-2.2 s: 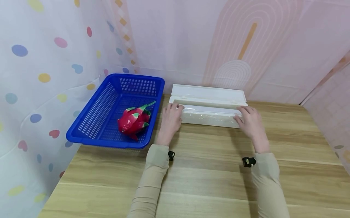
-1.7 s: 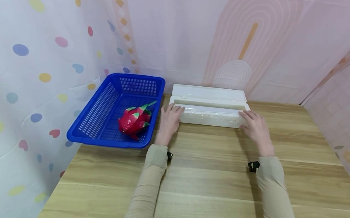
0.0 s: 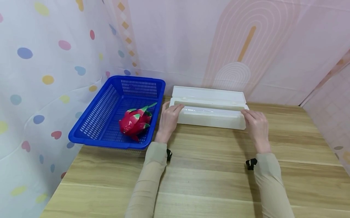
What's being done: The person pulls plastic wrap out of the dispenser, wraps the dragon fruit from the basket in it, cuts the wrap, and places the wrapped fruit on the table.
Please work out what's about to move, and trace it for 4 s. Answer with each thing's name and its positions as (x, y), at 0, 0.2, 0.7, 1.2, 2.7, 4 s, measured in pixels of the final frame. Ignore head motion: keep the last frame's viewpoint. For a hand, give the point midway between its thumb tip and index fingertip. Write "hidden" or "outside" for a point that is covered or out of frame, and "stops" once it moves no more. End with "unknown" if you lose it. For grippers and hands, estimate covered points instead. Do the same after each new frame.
clear plastic wrap sheet: (211, 114) (211, 112) (212, 108) (212, 106) (214, 101) (216, 99)
left hand: (172, 107) (173, 105) (175, 100) (175, 96) (173, 86) (170, 83)
right hand: (234, 112) (235, 110) (235, 105) (235, 100) (245, 93) (251, 89)

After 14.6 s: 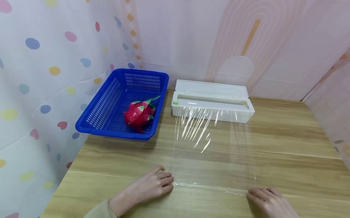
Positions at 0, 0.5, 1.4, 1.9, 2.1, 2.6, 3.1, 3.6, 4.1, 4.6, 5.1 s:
left hand: (161, 183) (159, 183) (159, 186) (158, 186) (158, 187) (163, 181) (150, 119) (140, 103) (141, 111) stops
right hand: (238, 207) (238, 203) (255, 202) (238, 170) (231, 169) (231, 176) stops

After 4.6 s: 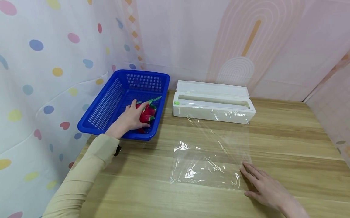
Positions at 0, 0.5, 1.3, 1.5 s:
red and green dragon fruit: (141, 115) (141, 114) (143, 107) (144, 102)
left hand: (141, 113) (140, 112) (140, 108) (141, 104)

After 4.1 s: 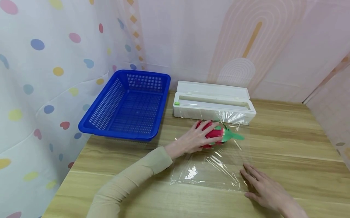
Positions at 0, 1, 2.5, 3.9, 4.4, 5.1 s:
clear plastic wrap sheet: (211, 151) (211, 151) (211, 151) (212, 150) (213, 146) (215, 139)
left hand: (205, 143) (211, 146) (194, 153) (173, 176) (174, 165) (175, 151)
right hand: (233, 180) (233, 179) (236, 184) (239, 185) (244, 177) (247, 158)

